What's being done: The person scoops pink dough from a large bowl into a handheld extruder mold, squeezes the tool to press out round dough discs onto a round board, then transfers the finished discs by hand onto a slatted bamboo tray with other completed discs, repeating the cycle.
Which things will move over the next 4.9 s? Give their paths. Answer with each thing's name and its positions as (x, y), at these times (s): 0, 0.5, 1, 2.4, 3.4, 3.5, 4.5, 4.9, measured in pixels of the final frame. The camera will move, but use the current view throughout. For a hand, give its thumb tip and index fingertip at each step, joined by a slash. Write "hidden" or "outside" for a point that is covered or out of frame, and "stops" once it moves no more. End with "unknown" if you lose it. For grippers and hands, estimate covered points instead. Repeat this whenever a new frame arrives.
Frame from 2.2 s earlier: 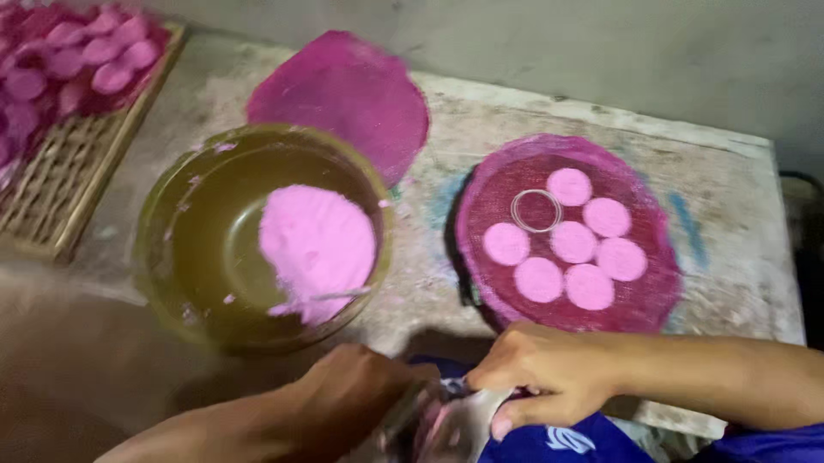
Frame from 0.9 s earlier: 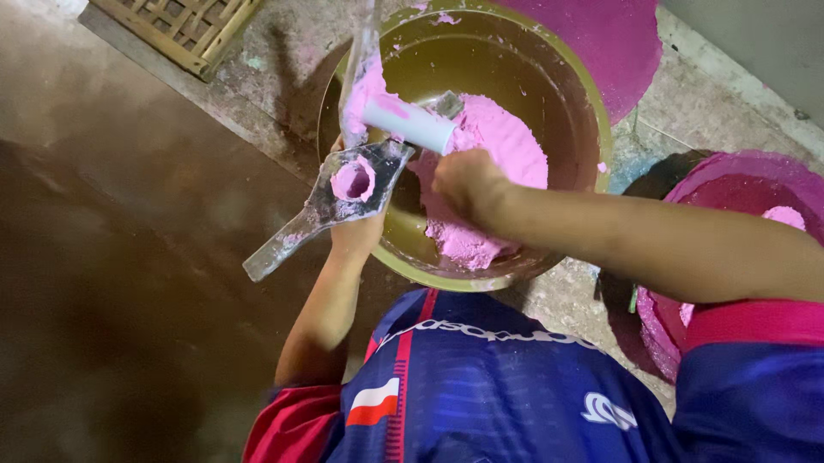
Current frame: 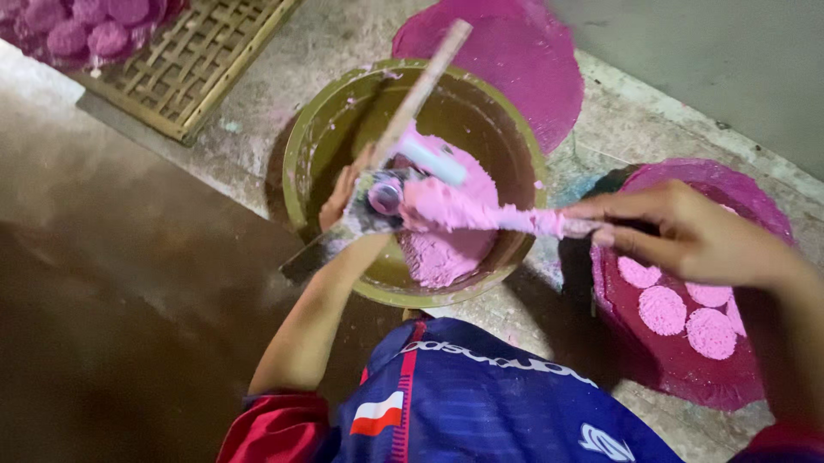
hand-lever dough extruder with brass barrel: (386, 186) (422, 215) (418, 211) (401, 189) (332, 125) (282, 111) (619, 350) (705, 303)
dough-covered metal spatula: (502, 219) (460, 233) (459, 234) (426, 206) (398, 208) (413, 221) (448, 263) (448, 263)
left hand: (397, 189)/(371, 143) (442, 222)/(443, 189) (423, 210)/(428, 165) (392, 188)/(386, 145) (348, 139)/(300, 112) (319, 144)/(302, 133) (607, 379)/(627, 359) (656, 211)/(736, 193)
right hand: (594, 243)/(555, 214) (482, 247)/(467, 227) (471, 246)/(464, 225) (456, 223)/(457, 204) (451, 238)/(429, 212) (460, 256)/(434, 222) (669, 394)/(701, 333) (744, 367)/(668, 376)

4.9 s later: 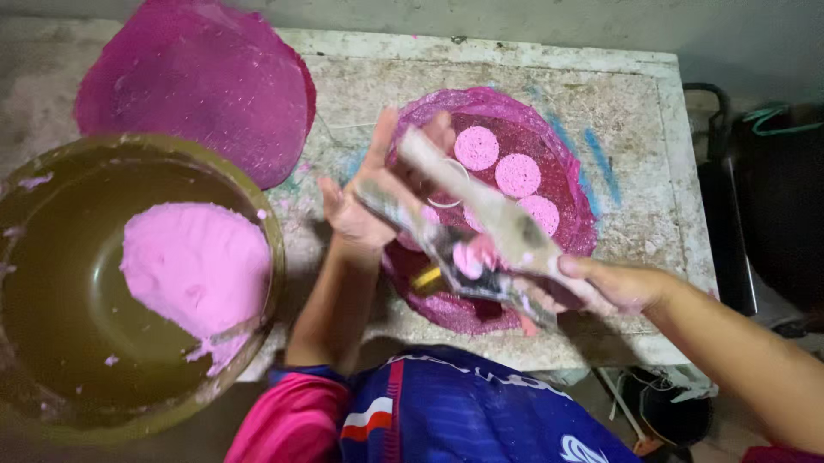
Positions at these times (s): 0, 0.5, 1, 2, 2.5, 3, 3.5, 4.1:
hand-lever dough extruder with brass barrel: (483, 238) (477, 164) (466, 164) (458, 153) (463, 167) (604, 215) (616, 230) (617, 231)
left hand: (338, 207)/(408, 147) (379, 112)/(389, 97) (376, 109)/(385, 108) (373, 81)/(388, 83) (365, 105)/(384, 98) (444, 217)/(450, 210) (416, 197)/(413, 192) (416, 207)/(420, 164)
right hand: (560, 264)/(525, 294) (537, 171)/(520, 220) (507, 176)/(527, 238) (503, 165)/(513, 212) (512, 203)/(500, 212) (630, 283)/(572, 244) (638, 305)/(580, 263) (639, 300)/(582, 254)

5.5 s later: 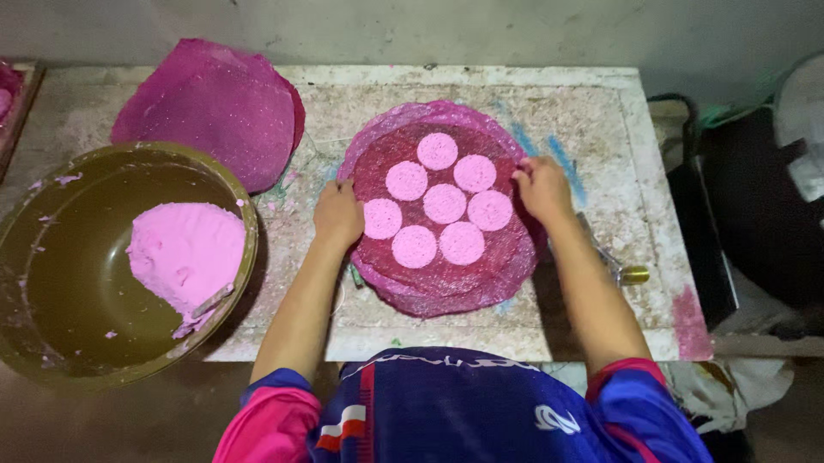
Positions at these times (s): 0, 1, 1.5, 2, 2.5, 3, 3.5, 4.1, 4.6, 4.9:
hand-lever dough extruder with brass barrel: (605, 264) (605, 264) (605, 264) (598, 268) (623, 265) (539, 209) (394, 212) (392, 206) (377, 205) (393, 194)
thin white ring mold: hidden (336, 275) (336, 275) (332, 286) (328, 293) (404, 232) stops
dark red round mesh mat with dough discs: (440, 203) (496, 166) (585, 136) stops
left hand: (362, 203)/(350, 176) (397, 161)/(404, 130) (502, 112)/(503, 92) (343, 230)/(335, 206) (318, 295)/(306, 279) (393, 228)/(387, 221) (320, 158)/(349, 167) (324, 172)/(349, 184) (296, 160)/(330, 175) (323, 156)/(349, 169)
right hand: (508, 169)/(517, 159) (586, 136)/(586, 136) (658, 114)/(704, 76) (576, 320)/(651, 276) (617, 308)/(650, 305) (575, 289)/(566, 260) (477, 229)/(495, 279) (451, 221)/(480, 248) (438, 223)/(459, 250) (454, 208)/(475, 228)

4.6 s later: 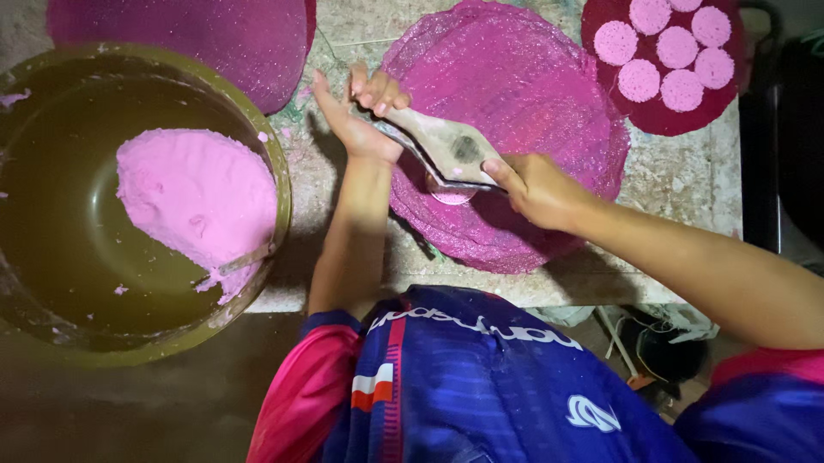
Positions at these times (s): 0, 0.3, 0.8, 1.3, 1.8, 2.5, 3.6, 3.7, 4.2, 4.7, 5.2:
hand-lever dough extruder with brass barrel: (451, 152) (472, 138) (453, 134) (618, 147) (637, 163) (513, 360) (96, 267) (102, 274) (96, 273) (106, 256) (192, 221)
dough-covered metal spatula: (237, 266) (237, 266) (237, 266) (237, 266) (237, 266) (237, 266) (247, 258) (225, 258) (242, 218) (302, 251) (173, 254)
thin white ring mold: (452, 179) (452, 179) (452, 179) (450, 176) (439, 131) (436, 114) stops
left hand: (311, 75)/(356, 96) (343, 69)/(378, 89) (323, 56)/(369, 67) (455, 209)/(429, 133) (446, 170)/(414, 87) (480, 333)/(475, 327) (119, 246)/(83, 234) (127, 250)/(93, 235) (130, 249)/(83, 238) (140, 241)/(71, 230) (226, 237)/(176, 183)
right hand: (489, 163)/(504, 191) (510, 145)/(524, 166) (498, 149)/(498, 156) (638, 211)/(585, 195) (648, 224)/(598, 213) (575, 361)/(567, 317) (298, 232)/(294, 218) (289, 224)/(287, 206) (293, 198)/(289, 191) (364, 227)/(341, 222) (246, 226)/(238, 210)

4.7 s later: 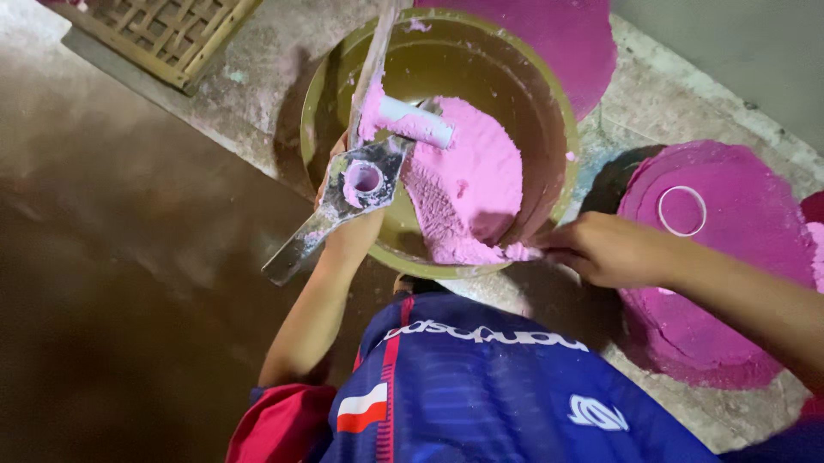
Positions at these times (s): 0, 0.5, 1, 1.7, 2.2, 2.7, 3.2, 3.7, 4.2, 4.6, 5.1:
hand-lever dough extruder with brass barrel: (367, 165) (433, 177) (428, 160) (424, 184) (419, 170) (372, 117) (365, 90) (580, 217) (606, 357) (702, 315) (786, 348)
dough-covered metal spatula: (515, 252) (457, 197) (450, 193) (450, 199) (440, 192) (423, 175) (427, 176) (467, 230) stops
stack of round pink mesh mats: (721, 260) (721, 260) (721, 260) (721, 260) (721, 260) (721, 260) (721, 260) (721, 260) (721, 260) (721, 260) (663, 259)
left hand: (393, 169)/(362, 132) (437, 203)/(442, 143) (419, 175)/(415, 123) (433, 204)/(439, 153) (414, 198)/(414, 130) (390, 131)/(360, 76) (373, 122)/(339, 49) (507, 266)/(522, 263) (594, 340)/(594, 311) (644, 324)/(672, 285) (573, 218)/(556, 178)
right hand: (557, 261)/(531, 246) (492, 207)/(488, 192) (485, 201)/(480, 183) (478, 215)/(469, 198) (475, 206)/(456, 183) (455, 212)/(441, 179) (472, 212)/(458, 185) (710, 196)/(654, 106) (665, 399)/(674, 398) (785, 419)/(670, 341) (764, 422)/(702, 352)

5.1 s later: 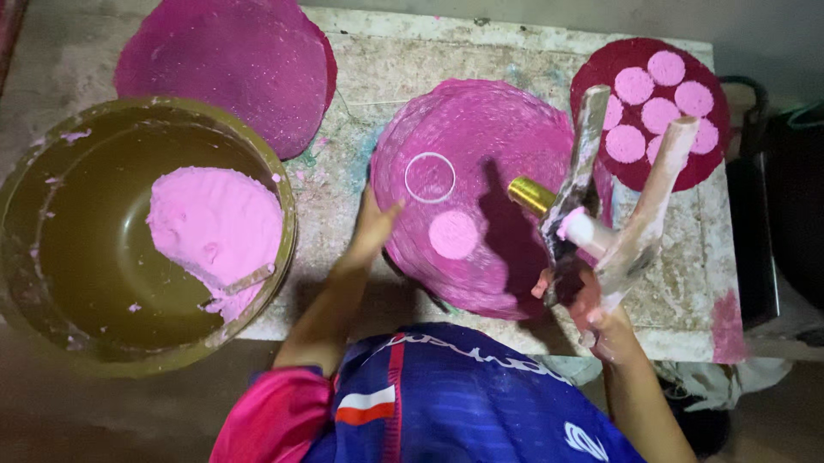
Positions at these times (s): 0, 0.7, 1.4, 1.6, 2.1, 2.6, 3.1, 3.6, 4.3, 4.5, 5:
hand-lever dough extruder with brass barrel: (599, 231) (555, 226) (463, 196) (437, 198) (454, 184) (454, 192) (449, 176) (547, 163) (508, 164) (465, 163) (446, 155)
thin white ring mold: (430, 177) (431, 213) (431, 216) (431, 216) (431, 216) (431, 216) (431, 216) (434, 220) (430, 172) stops
stack of round pink mesh mats: (487, 197) (479, 177) stops
left hand: (408, 195)/(381, 166) (438, 248)/(439, 215) (364, 138)/(373, 135) (341, 137)/(351, 142) (371, 117)/(379, 128) (370, 132)/(381, 138) (354, 108)/(377, 116) (431, 257)/(437, 185) (406, 118)/(445, 94) (350, 84)/(389, 95) (343, 108)/(369, 121)
right hand: (593, 317)/(552, 266) (566, 304)/(528, 263) (517, 214)/(520, 265) (482, 217)/(499, 263) (493, 206)/(504, 225) (493, 209)/(512, 253) (488, 201)/(493, 210) (590, 224)/(538, 218) (555, 199)/(526, 232) (513, 169)/(513, 218) (477, 158)/(497, 190)

